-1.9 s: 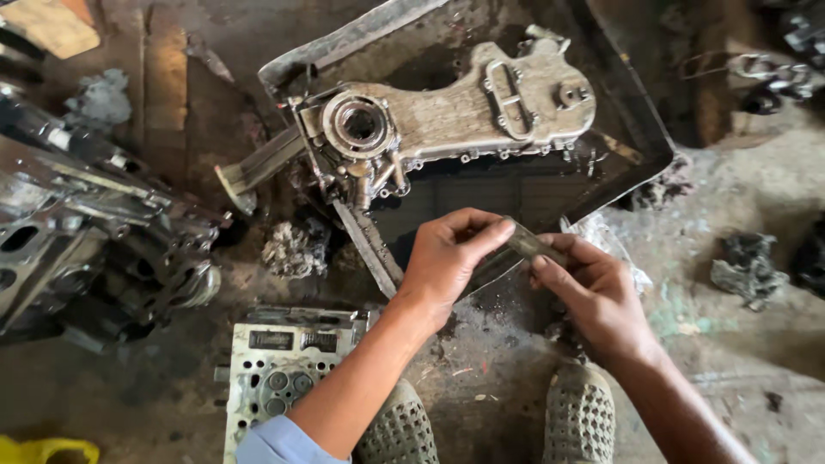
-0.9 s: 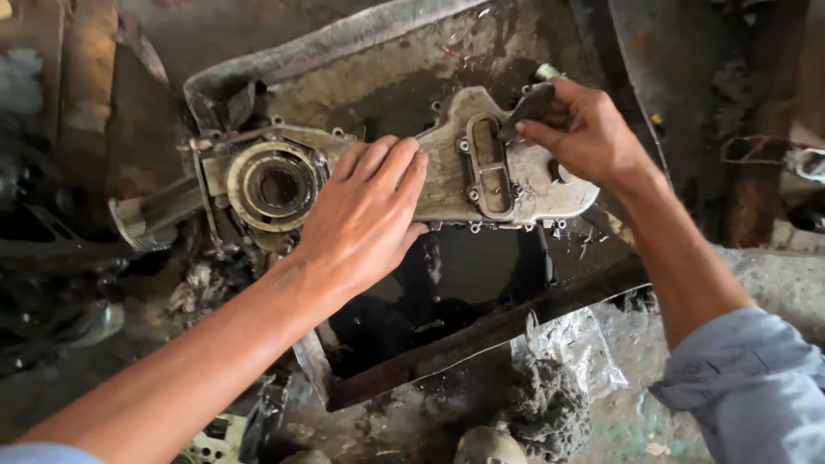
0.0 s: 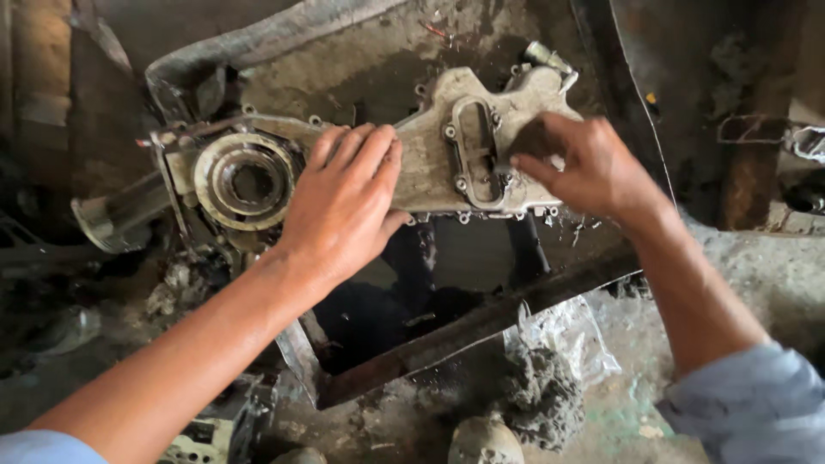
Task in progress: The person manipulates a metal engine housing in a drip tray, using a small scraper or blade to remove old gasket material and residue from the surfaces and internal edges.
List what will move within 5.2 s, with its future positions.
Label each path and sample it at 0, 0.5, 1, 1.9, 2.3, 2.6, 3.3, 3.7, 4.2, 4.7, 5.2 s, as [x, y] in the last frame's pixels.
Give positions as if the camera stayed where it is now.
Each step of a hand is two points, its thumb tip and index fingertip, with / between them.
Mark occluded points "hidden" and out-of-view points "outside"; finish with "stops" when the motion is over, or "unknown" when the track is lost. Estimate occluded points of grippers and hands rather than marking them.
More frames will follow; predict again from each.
flat metal scraper blade: [526, 144] [529, 215] [483, 211] [468, 212] [475, 211] [471, 210] [430, 215] [424, 210] [466, 215] [456, 216] [452, 216]
long metal engine housing: [393, 161] [437, 165] [424, 169] [414, 168] [413, 169] [410, 170] [401, 169] stops
left hand: [399, 224]/[393, 146] [323, 256]/[320, 109] [329, 268]/[297, 130] [348, 233]/[309, 128] [348, 230]/[311, 124] stops
right hand: [521, 165]/[532, 150] [524, 219]/[521, 214] [483, 211]/[477, 210] [462, 213]/[455, 214] [470, 210]/[461, 215] [466, 209]/[454, 221] [428, 210]/[412, 222] [420, 206]/[408, 234] [460, 214]/[450, 237] [460, 223]/[450, 203] [455, 222]/[444, 204]

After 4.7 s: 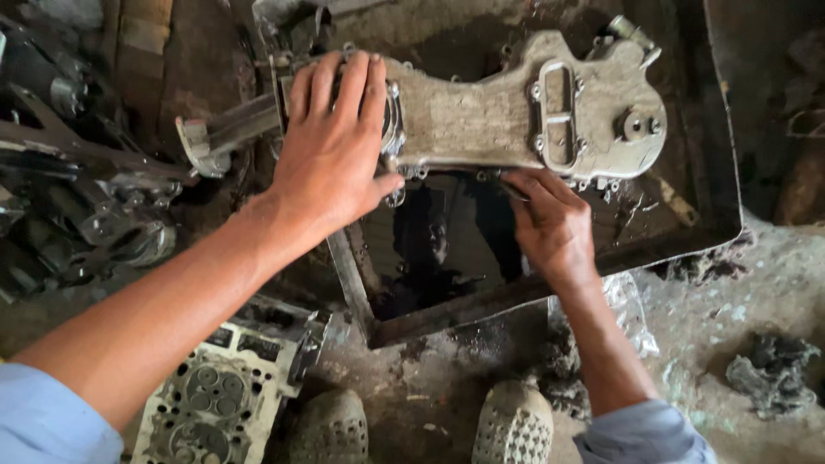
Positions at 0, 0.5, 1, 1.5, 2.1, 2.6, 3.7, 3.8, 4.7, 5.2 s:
flat metal scraper blade: [513, 188] [508, 188] [528, 197] [515, 189] [518, 189] [537, 195] [559, 191] [553, 192] [614, 194] [615, 196]
right hand: [515, 196]/[509, 173] [510, 194]/[502, 173] [526, 202]/[526, 188] [519, 196]/[521, 182] [514, 193]/[506, 200] [527, 192]/[519, 192] [557, 193]/[556, 193] [543, 196]/[547, 202] [601, 191]/[596, 198] [605, 194]/[604, 200]

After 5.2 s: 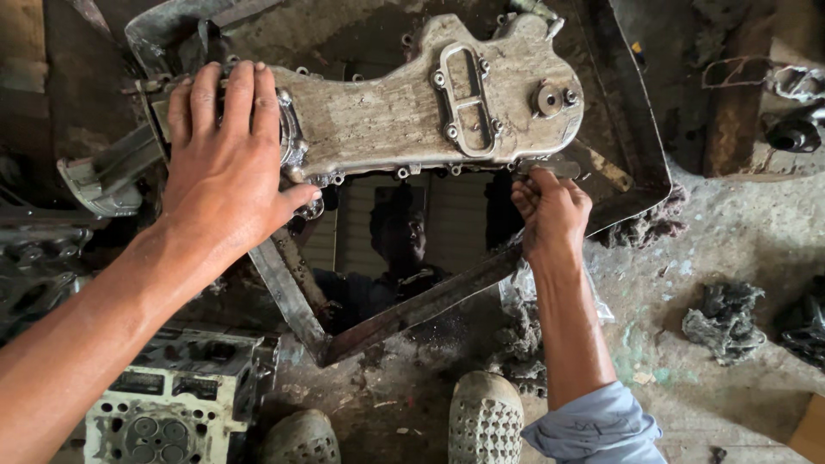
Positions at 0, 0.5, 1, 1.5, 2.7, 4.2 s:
flat metal scraper blade: [548, 169] [535, 174] [602, 115] [603, 127] [598, 72] [533, 119]
right hand: [538, 168]/[538, 175] [519, 174]/[512, 180] [585, 133]/[590, 132] [588, 131]/[596, 129] [588, 80]/[599, 80] [523, 125]/[522, 141]

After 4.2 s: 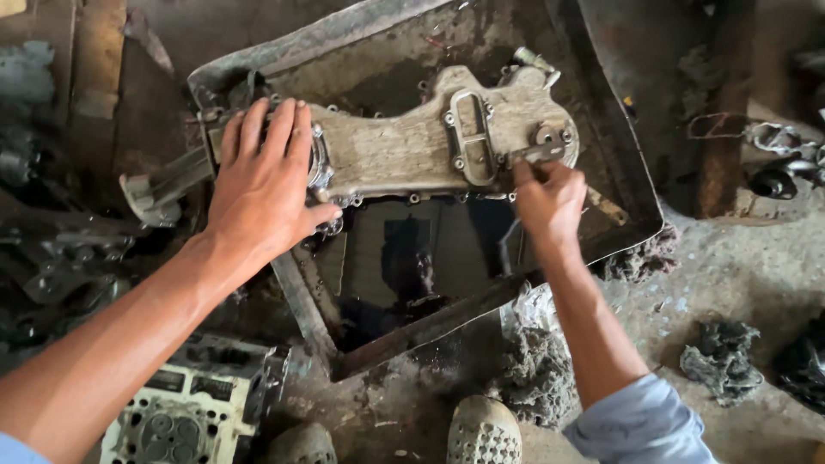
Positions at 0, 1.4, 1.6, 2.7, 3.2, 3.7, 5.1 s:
flat metal scraper blade: [538, 153] [466, 110] [460, 140] [375, 140] [385, 152] [377, 160] [373, 122]
long metal engine housing: [394, 153] [388, 146] [397, 149] [408, 146] stops
left hand: [334, 213]/[300, 105] [333, 217]/[294, 101] [327, 210]/[274, 97] [312, 263]/[269, 101] stops
right hand: [528, 158]/[527, 173] [445, 124]/[448, 143] [446, 148]/[445, 157] [365, 163]/[369, 171] [373, 170]/[376, 187] [360, 180]/[363, 197] [370, 151]/[375, 152]

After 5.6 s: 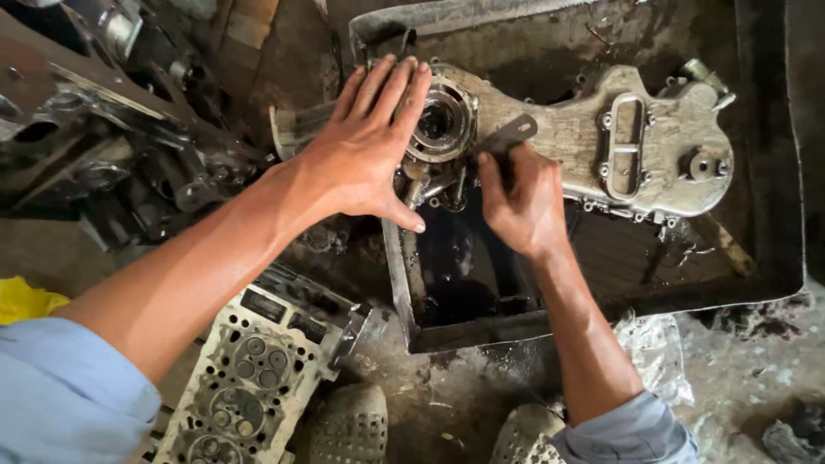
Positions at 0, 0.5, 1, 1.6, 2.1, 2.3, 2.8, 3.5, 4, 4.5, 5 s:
flat metal scraper blade: [505, 137] [503, 144] [511, 142] [508, 160] [512, 119] [505, 124] [503, 148] [506, 146] [488, 165] [461, 169] [485, 171]
right hand: [488, 158]/[485, 166] [481, 161]/[485, 174] [489, 160]/[490, 180] [486, 172]/[479, 172] [497, 147]/[495, 146] [494, 149]/[497, 151] [488, 161]/[492, 169] [498, 158]/[501, 170] [481, 176]/[483, 189] [454, 175]/[465, 203] [462, 178]/[466, 210]

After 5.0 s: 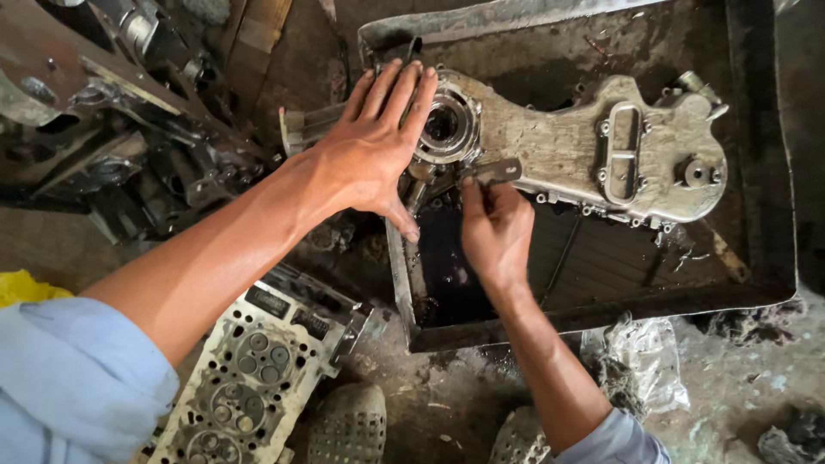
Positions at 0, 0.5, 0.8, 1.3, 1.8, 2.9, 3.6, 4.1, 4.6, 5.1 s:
flat metal scraper blade: [491, 173] [471, 182] [536, 217] [610, 230] [633, 205] [588, 196] [567, 195] [589, 263] [631, 302] [581, 193]
long metal engine housing: [543, 148] [555, 138] [537, 143] [572, 147] [615, 145] [594, 146] stops
left hand: [409, 247]/[425, 72] [412, 236]/[442, 80] [399, 225]/[456, 99] [430, 243]/[476, 129] [480, 261]/[517, 143] [477, 260]/[513, 147] [476, 257]/[514, 146] [473, 253]/[506, 145] stops
right hand: [469, 179]/[472, 210] [453, 190]/[457, 211] [517, 212]/[514, 220] [584, 245]/[638, 208] [625, 209]/[628, 204] [588, 189]/[575, 197] [571, 190]/[562, 193] [609, 280]/[604, 266] [634, 317]/[634, 310] [593, 202]/[592, 185]

